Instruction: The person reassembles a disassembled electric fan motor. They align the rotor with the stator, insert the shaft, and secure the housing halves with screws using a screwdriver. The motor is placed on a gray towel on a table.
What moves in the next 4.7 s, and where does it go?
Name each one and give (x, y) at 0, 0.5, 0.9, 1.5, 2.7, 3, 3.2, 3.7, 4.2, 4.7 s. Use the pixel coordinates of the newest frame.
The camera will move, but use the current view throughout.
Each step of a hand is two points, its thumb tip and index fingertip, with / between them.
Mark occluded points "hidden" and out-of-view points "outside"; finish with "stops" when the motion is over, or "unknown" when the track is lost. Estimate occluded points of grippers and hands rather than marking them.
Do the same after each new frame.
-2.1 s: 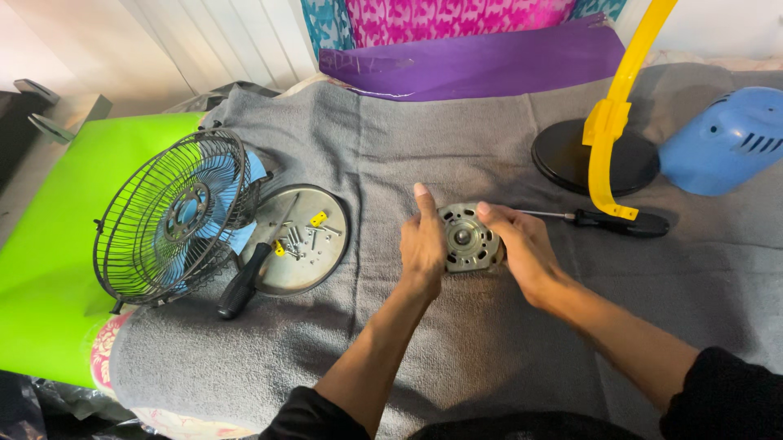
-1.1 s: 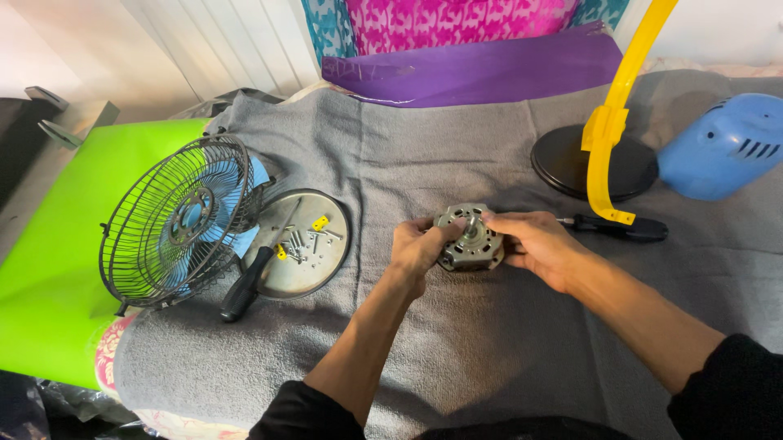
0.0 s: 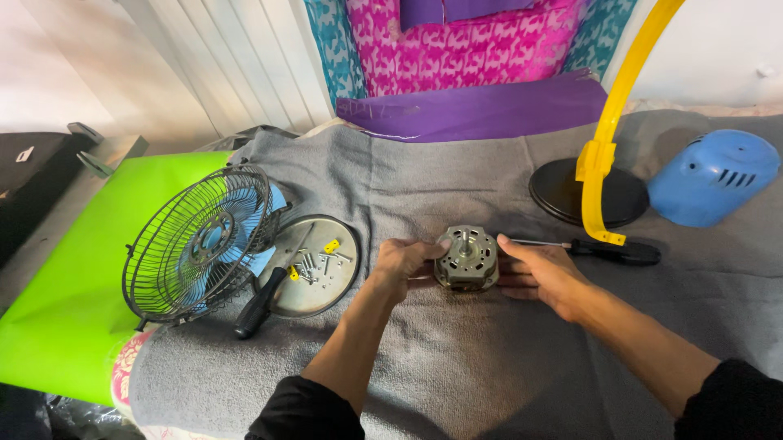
long silver screw: (343, 257) (343, 257) (343, 257) (343, 257) (385, 243) (396, 240) (446, 265) (509, 247) (513, 256) hidden
left hand: (444, 245)/(437, 249) (449, 255)/(434, 249) (454, 271)/(441, 254) (447, 252)/(443, 249) (336, 254)/(345, 249) (404, 248)/(408, 237) (455, 262)/(454, 256) (452, 238)/(443, 242) (442, 229)/(447, 241) (470, 292)/(449, 234)
right hand: (502, 243)/(498, 254) (495, 247)/(487, 252) (502, 260)/(490, 255) (492, 244)/(482, 254) (425, 309)/(414, 289) (445, 283)/(442, 266) (460, 266)/(459, 258) (521, 240)/(516, 244) (523, 249)/(517, 252) (491, 259)/(497, 239)

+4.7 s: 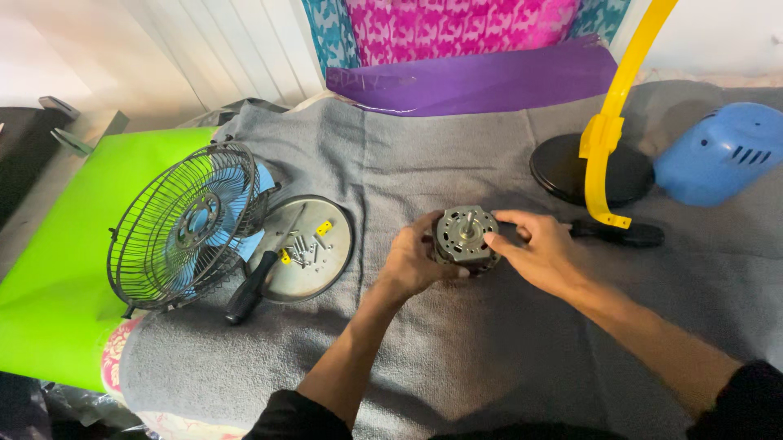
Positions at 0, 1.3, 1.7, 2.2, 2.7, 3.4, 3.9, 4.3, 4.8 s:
metal fan motor: (466, 241) (475, 245) (473, 234) (481, 242) (484, 235) (480, 219) (464, 223) (474, 227) (479, 232)
long silver screw: hidden hidden hidden hidden hidden (541, 222) (511, 201) (495, 218) hidden
left hand: (467, 273)/(446, 213) (483, 271)/(453, 232) (472, 240)/(457, 238) (472, 225)/(463, 247) (488, 226)/(472, 243) (482, 232)/(457, 215) (483, 249)/(443, 202) (501, 258)/(459, 211) (508, 265)/(464, 218)
right hand: (490, 240)/(496, 218) (511, 239)/(501, 243) (510, 225)/(511, 243) (509, 224)/(517, 243) (521, 225)/(524, 240) (546, 210)/(525, 215) (511, 182)/(512, 178) (501, 208)/(512, 201) (498, 207)/(502, 216)

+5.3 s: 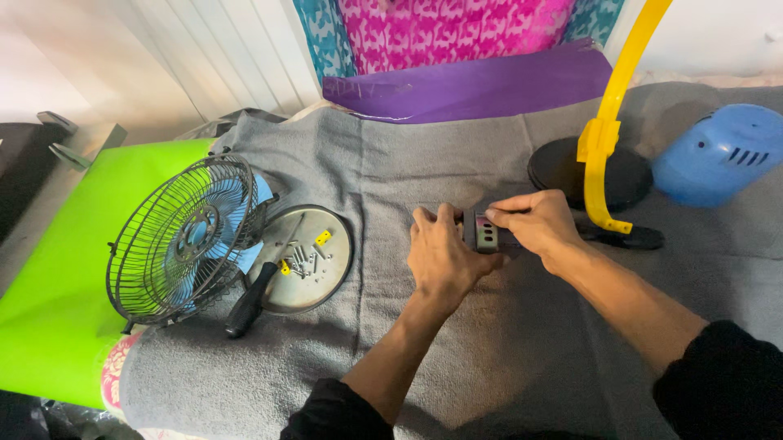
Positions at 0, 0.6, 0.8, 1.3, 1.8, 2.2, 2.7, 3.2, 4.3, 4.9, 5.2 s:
small metal nut: hidden hidden hidden hidden hidden hidden hidden (429, 206) hidden hidden (460, 215)
left hand: (505, 265)/(453, 219) (505, 265)/(449, 220) (503, 264)/(451, 214) (510, 264)/(450, 213) (489, 235)/(450, 214) (369, 238)/(363, 227) (336, 259)/(330, 256) (432, 206)/(427, 206) (449, 213)/(443, 212) (452, 211)/(449, 219) (459, 211)/(456, 210)
right hand: (489, 214)/(489, 208) (488, 212)/(488, 202) (485, 212)/(485, 195) (488, 214)/(488, 198) (476, 219)/(484, 198) (474, 227)/(483, 199) (466, 233)/(487, 198) (465, 233)/(488, 215) (487, 211)/(494, 209) (489, 212)/(493, 209) (491, 209)/(507, 218)

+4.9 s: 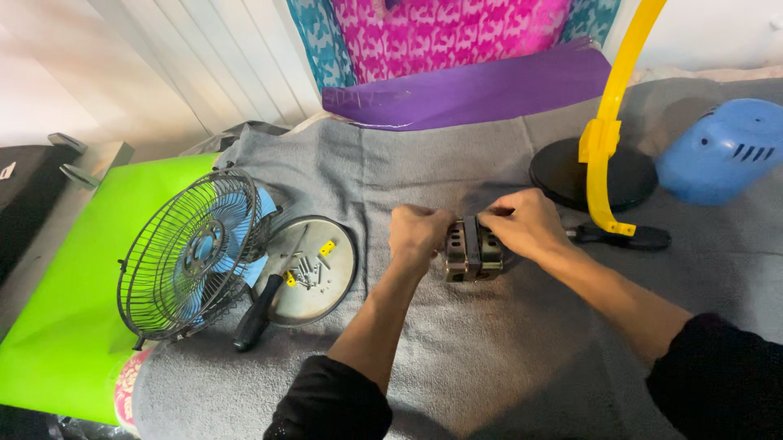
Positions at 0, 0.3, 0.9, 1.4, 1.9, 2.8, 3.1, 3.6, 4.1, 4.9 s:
metal fan motor: (472, 249) (473, 250) (473, 249) (471, 249) (472, 251) (474, 243) (489, 242) (483, 243) stops
left hand: (445, 218)/(443, 225) (452, 218)/(450, 216) (450, 220)/(445, 220) (455, 215)/(449, 219) (457, 219)/(455, 215) (456, 217)/(449, 206) (467, 201)/(470, 204) (462, 219)/(467, 205) (457, 207)/(461, 208) (457, 202)/(459, 209)
right hand: (483, 217)/(487, 214) (484, 215)/(501, 223) (484, 217)/(485, 216) (486, 217)/(501, 229) (488, 220)/(490, 210) (487, 221)/(481, 211) (499, 218)/(489, 210) (488, 211)/(484, 218) (487, 213)/(488, 212) (503, 223)/(493, 222)

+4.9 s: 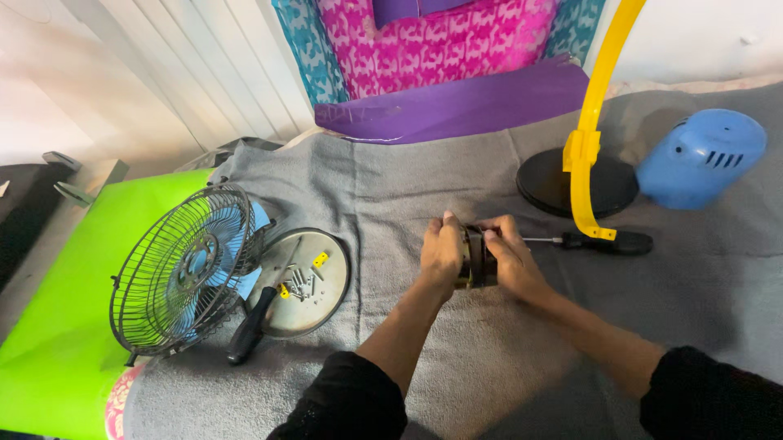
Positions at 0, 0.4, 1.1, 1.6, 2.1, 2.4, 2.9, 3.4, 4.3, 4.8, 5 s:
left hand: (446, 213)/(449, 220) (450, 226)/(450, 223) (449, 230)/(446, 220) (452, 242)/(446, 220) (439, 224)/(438, 213) (449, 233)/(442, 215) (450, 238)/(444, 214) (450, 244)/(449, 221) (449, 240)/(440, 219) (451, 242)/(441, 219) (441, 227)/(438, 221)
right hand: (491, 233)/(482, 232) (479, 230)/(477, 235) (482, 236)/(471, 231) (474, 229)/(474, 238) (483, 234)/(473, 230) (480, 234)/(474, 230) (476, 229)/(476, 232) (475, 222)/(476, 236) (475, 231)/(476, 234) (484, 224)/(476, 232) (480, 239)/(472, 233)

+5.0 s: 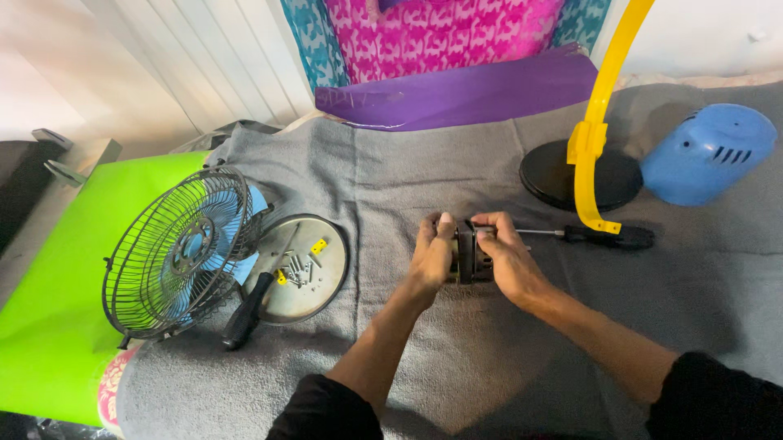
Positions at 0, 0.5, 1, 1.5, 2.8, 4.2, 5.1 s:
left hand: (444, 218)/(441, 213) (450, 226)/(438, 202) (452, 239)/(440, 203) (453, 228)/(446, 208) (449, 230)/(446, 214) (448, 231)/(440, 210) (443, 221)/(448, 224)

